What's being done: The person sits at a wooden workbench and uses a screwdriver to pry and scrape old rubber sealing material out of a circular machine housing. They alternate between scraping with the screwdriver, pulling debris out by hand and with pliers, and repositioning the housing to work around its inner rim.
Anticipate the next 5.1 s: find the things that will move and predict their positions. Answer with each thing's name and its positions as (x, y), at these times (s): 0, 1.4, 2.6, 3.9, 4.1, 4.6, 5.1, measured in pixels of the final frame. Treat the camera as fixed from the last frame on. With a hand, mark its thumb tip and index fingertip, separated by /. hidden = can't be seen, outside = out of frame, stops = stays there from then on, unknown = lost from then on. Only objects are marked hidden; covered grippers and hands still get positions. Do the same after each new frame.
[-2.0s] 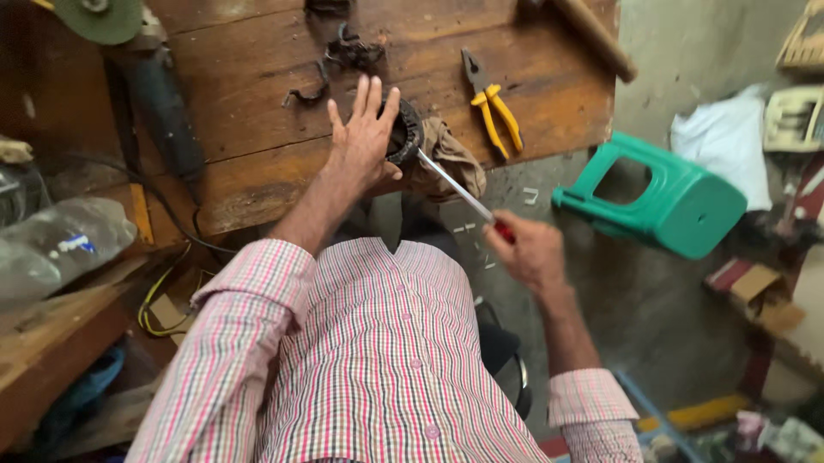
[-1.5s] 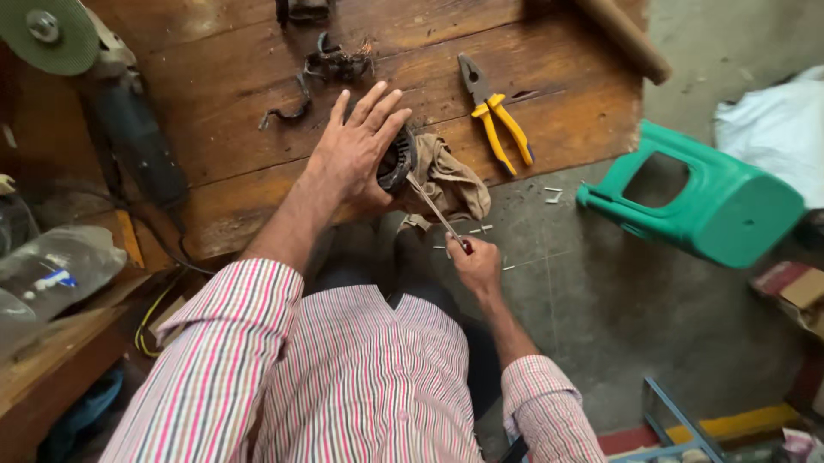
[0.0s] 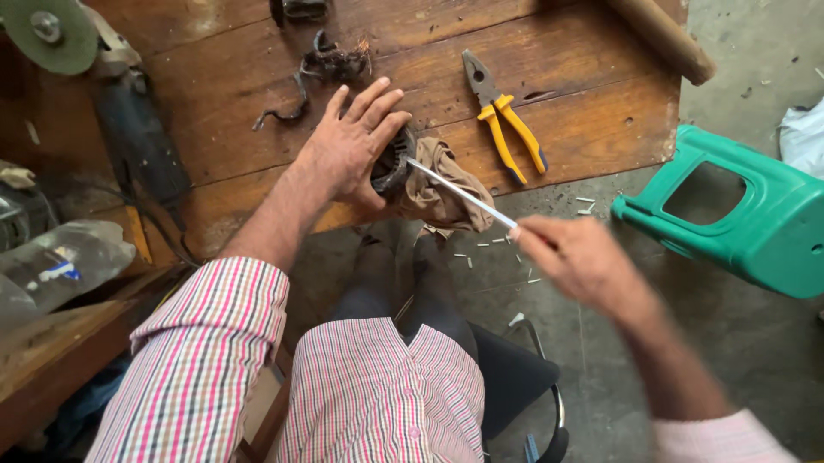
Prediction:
black circular slotted housing: (390, 162) (395, 158) (396, 162) (399, 157) (399, 157) (391, 133) (367, 152)
red-handled screwdriver: (487, 208) (459, 228) (460, 164) (303, 284) (352, 320) (521, 135) (560, 43)
left hand: (377, 207)/(402, 112) (382, 205)/(408, 109) (384, 205)/(408, 113) (385, 198)/(413, 97) (386, 206)/(415, 98) (417, 158)/(396, 151) (387, 171)/(374, 177)
right hand: (517, 235)/(518, 230) (500, 240)/(504, 241) (532, 176)/(540, 178) (356, 246)/(346, 256) (411, 292)/(398, 295) (546, 162)/(562, 135) (484, 150)/(509, 112)

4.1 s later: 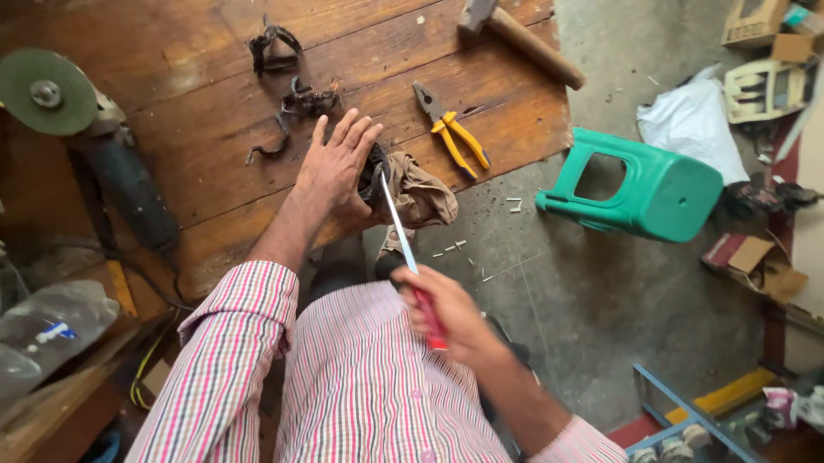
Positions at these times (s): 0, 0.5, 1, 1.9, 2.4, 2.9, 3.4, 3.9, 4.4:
black circular slotted housing: (371, 174) (363, 154) (348, 170) (348, 170) (349, 166) (366, 142) (380, 147) (343, 151) (343, 151)
red-handled screwdriver: (409, 260) (479, 131) (500, 65) stops
yellow-handled pliers: (448, 127) (448, 127) (440, 123) (431, 201) (415, 227) (420, 205) (452, 168) (457, 123) (557, 13)
brown cloth rag: (417, 193) (417, 193) (417, 193) (417, 193) (417, 193) (417, 193) (420, 193) (417, 171) (486, 113)
small dark curved strip: hidden hidden hidden hidden hidden (357, 143) (358, 131) (281, 144) (295, 140)
left hand: (365, 218)/(377, 124) (387, 172)/(368, 169) (367, 184)/(355, 191) (342, 188)/(345, 196) (352, 184)/(343, 185) (373, 129)/(360, 134) (367, 120)/(362, 129) (285, 150)/(286, 153) (306, 138)/(306, 141)
right hand: (410, 276)/(399, 282) (487, 160)/(494, 139) (439, 157)/(453, 125) (444, 222)/(436, 219) (431, 237)/(418, 248) (430, 217)/(417, 224) (450, 198)/(451, 183) (457, 146)/(468, 136) (533, 64)/(549, 42)

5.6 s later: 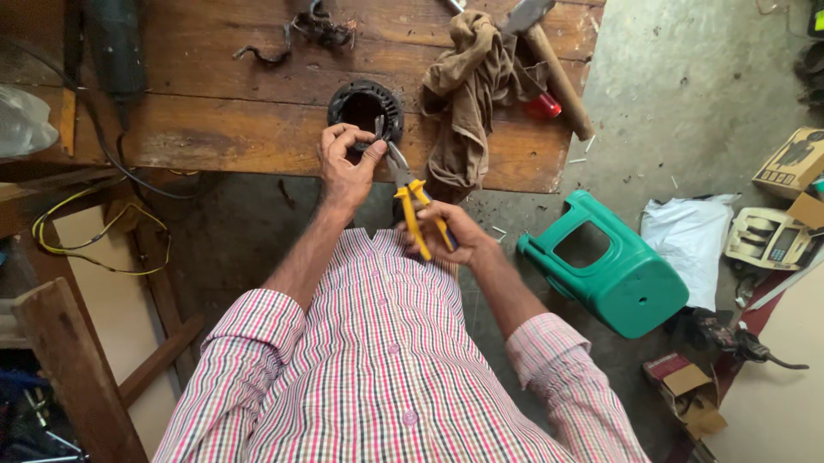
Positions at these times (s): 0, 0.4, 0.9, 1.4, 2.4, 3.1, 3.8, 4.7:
black circular slotted housing: (366, 116) (362, 109) (367, 102) (358, 102) (332, 91) (368, 100) (355, 95) (357, 94)
yellow-handled pliers: (413, 195) (406, 183) (417, 177) (411, 177) (385, 164) (395, 173) (398, 180) (396, 180)
small dark curved strip: (369, 138) (369, 135) (368, 131) (367, 127) (333, 137) (345, 133) (357, 129) (352, 122)
left hand: (383, 146)/(371, 140) (356, 128)/(332, 101) (393, 133)/(368, 89) (379, 137)/(370, 126) (344, 139)/(336, 136) (374, 81)/(376, 60) (359, 145)/(359, 122) (365, 125)/(356, 120)
right hand: (423, 214)/(406, 208) (403, 203)/(419, 195) (413, 197)/(431, 177) (410, 212)/(406, 187) (389, 179)/(400, 161) (391, 183)/(408, 174) (394, 204)/(402, 185) (385, 182)/(381, 196)

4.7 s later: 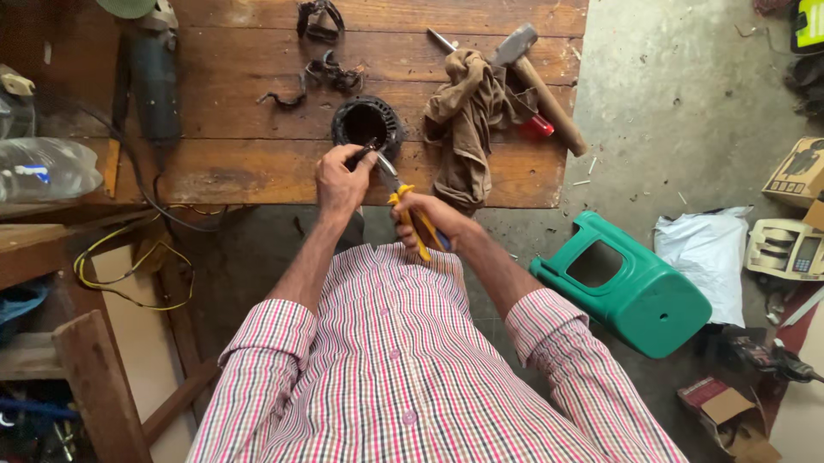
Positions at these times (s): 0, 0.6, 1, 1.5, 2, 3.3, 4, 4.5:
yellow-handled pliers: (404, 202) (413, 201) (408, 205) (395, 199) (406, 208) (427, 166) stops
small dark curved strip: (362, 153) (365, 161) (353, 148) (348, 168) (335, 150) (318, 108) (334, 120) (341, 122)
left hand: (374, 154)/(366, 151) (375, 162)/(366, 160) (364, 152)/(359, 155) (364, 169)/(358, 173) (349, 151)/(345, 153) (332, 106)/(326, 104) (348, 139)/(350, 125) (345, 130)/(345, 116)
right hand: (395, 205)/(392, 218) (414, 218)/(405, 218) (412, 220)/(396, 220) (392, 220)/(404, 222) (403, 221)/(402, 219) (349, 142)/(351, 116) (355, 137)/(351, 115) (380, 142)/(376, 131)

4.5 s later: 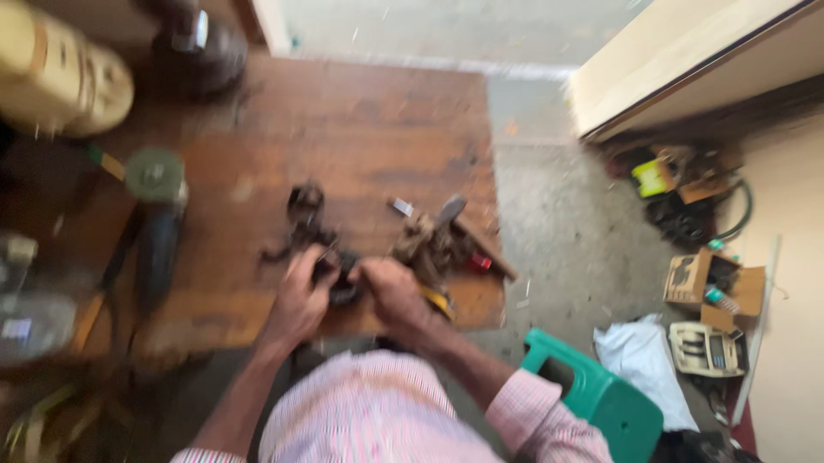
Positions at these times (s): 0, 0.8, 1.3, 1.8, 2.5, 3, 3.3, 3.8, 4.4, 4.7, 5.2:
red-handled screwdriver: (466, 252) (466, 252) (466, 252) (466, 252) (466, 252) (466, 252) (466, 252) (466, 252) (466, 252) (466, 252) (441, 238)
brown cloth rag: (427, 248) (427, 248) (427, 248) (427, 248) (427, 248) (427, 248) (420, 241) (420, 237) (459, 239) (301, 235) (212, 256)
small dark curved strip: (324, 265) (333, 267) (331, 265) (284, 238) (204, 206) stops
left hand: (331, 271)/(331, 260) (338, 271)/(332, 266) (327, 271)/(326, 266) (299, 249)/(286, 240) (364, 292)/(346, 279) (364, 290)/(332, 241) (361, 288)/(317, 242) (401, 202)/(410, 205) (451, 259)/(444, 242) (287, 254)/(287, 236) (246, 272)/(190, 252)
right hand: (360, 278)/(356, 270) (359, 276)/(359, 282) (360, 273)/(353, 282) (367, 289)/(383, 273) (416, 305)/(434, 289) (413, 297)/(433, 283) (424, 254)/(447, 234) (429, 240)/(426, 225) (481, 241)/(464, 232) (425, 295)/(424, 275) (456, 259)/(465, 243)

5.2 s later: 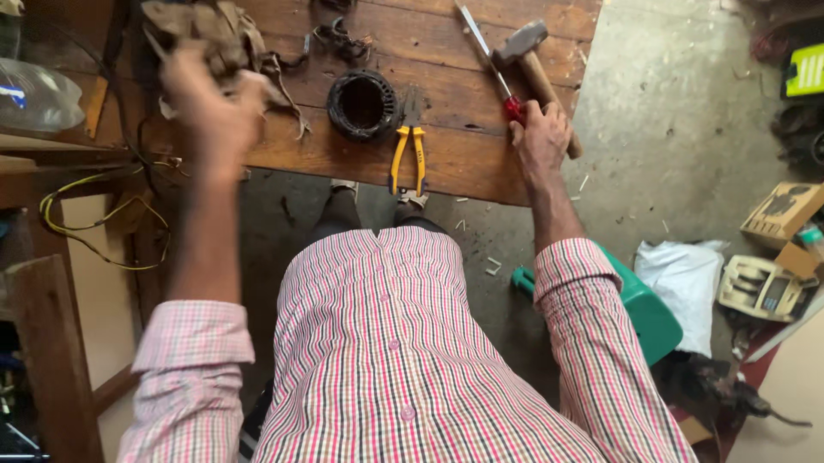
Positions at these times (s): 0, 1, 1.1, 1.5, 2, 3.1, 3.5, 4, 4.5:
red-handled screwdriver: (497, 75) (410, 191) (410, 189) (410, 193) (424, 178) (361, 126) (408, 218) (419, 197) (406, 191)
left hand: (250, 79)/(185, 38) (361, 151)/(360, 64) (360, 151)/(358, 65) (359, 151)/(357, 63) (360, 152)/(359, 68) (369, 151)/(387, 79) (371, 156)/(387, 81) (370, 157)/(380, 71) (366, 156)/(379, 81)
right hand: (510, 120)/(527, 101) (423, 223)/(426, 232) (422, 221)/(425, 229) (423, 222)/(427, 226) (438, 201)/(447, 201) (327, 125)/(359, 135) (403, 235)/(405, 222) (426, 198)/(406, 213) (405, 186)/(398, 196)

